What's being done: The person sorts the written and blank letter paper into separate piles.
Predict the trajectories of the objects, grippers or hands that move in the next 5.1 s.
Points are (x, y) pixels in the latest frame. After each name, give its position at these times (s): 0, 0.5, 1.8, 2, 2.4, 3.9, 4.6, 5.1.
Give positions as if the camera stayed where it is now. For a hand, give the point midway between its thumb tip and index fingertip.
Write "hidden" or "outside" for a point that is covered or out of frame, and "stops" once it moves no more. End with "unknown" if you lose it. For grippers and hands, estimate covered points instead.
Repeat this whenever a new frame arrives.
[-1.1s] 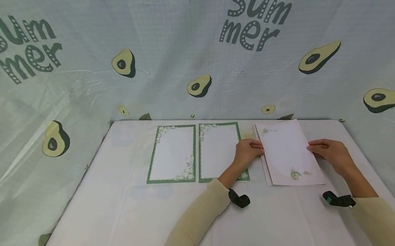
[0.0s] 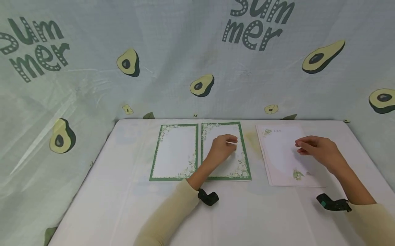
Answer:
green-bordered letter paper: (224, 150) (224, 150) (224, 150) (226, 150) (227, 150) (224, 142) (220, 138) (216, 138)
left hand: (234, 142) (207, 142) (200, 143) (202, 143) (203, 143) (200, 136) (195, 133) (191, 133)
right hand: (294, 143) (272, 145) (246, 146) (246, 146) (246, 146) (243, 137) (239, 133) (236, 134)

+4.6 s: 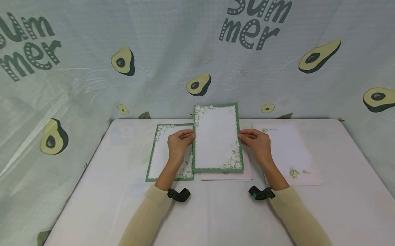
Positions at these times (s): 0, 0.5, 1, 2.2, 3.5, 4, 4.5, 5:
green-bordered letter paper: (217, 138) (213, 138) (209, 138) (194, 140) (178, 142) (177, 143) (174, 143) (172, 146)
left hand: (192, 133) (188, 133) (184, 134) (168, 134) (153, 138) (152, 139) (149, 139) (148, 142)
right hand: (236, 133) (233, 134) (229, 134) (215, 137) (199, 138) (197, 139) (194, 138) (192, 141)

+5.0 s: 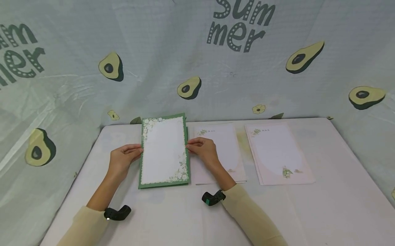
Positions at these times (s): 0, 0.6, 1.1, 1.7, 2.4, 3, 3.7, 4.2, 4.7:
left hand: (139, 147) (141, 148) (140, 149) (142, 150) (141, 153) (148, 149) (173, 149) (183, 149) (186, 149)
right hand: (184, 144) (184, 147) (184, 149) (184, 150) (184, 148) (197, 144) (233, 144) (240, 145) (240, 146)

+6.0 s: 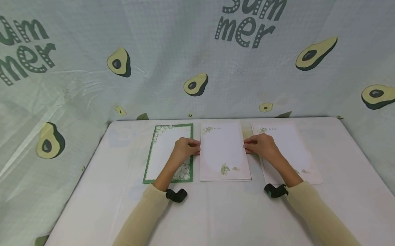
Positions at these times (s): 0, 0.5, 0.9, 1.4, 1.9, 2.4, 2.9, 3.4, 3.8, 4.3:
pink floral letter paper: (223, 150) (225, 149) (223, 150) (223, 150) (223, 148) (224, 150) (223, 150) (223, 146) (225, 143) (227, 141)
left hand: (198, 147) (199, 146) (201, 144) (199, 143) (198, 143) (200, 145) (200, 143) (199, 140) (200, 139) (202, 138)
right hand: (242, 145) (242, 144) (241, 145) (240, 143) (240, 142) (240, 145) (242, 144) (243, 142) (245, 140) (247, 139)

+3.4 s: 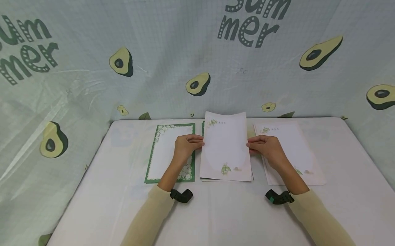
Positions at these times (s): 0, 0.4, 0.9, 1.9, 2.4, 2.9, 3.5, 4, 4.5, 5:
pink floral letter paper: (225, 146) (227, 143) (229, 142) (236, 141) (241, 139) (246, 139) (254, 140) (267, 138) (280, 136) (287, 136)
left hand: (201, 140) (202, 139) (204, 138) (209, 138) (213, 138) (218, 137) (227, 138) (238, 137) (249, 137) (255, 137)
right hand: (245, 142) (247, 140) (250, 139) (257, 139) (262, 138) (267, 138) (278, 139) (291, 138) (305, 134) (312, 133)

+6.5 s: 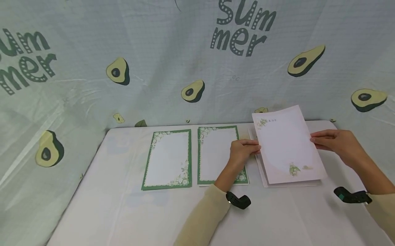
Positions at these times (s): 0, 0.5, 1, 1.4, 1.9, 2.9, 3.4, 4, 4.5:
pink floral letter paper: (286, 146) (286, 145) (285, 147) (283, 150) (283, 153) stops
left hand: (257, 145) (257, 145) (258, 146) (256, 148) (256, 149) (228, 147) (203, 148) (196, 146) (197, 145)
right hand: (308, 137) (308, 137) (305, 140) (302, 142) (301, 147) (296, 146) (274, 147) (250, 151) (243, 152)

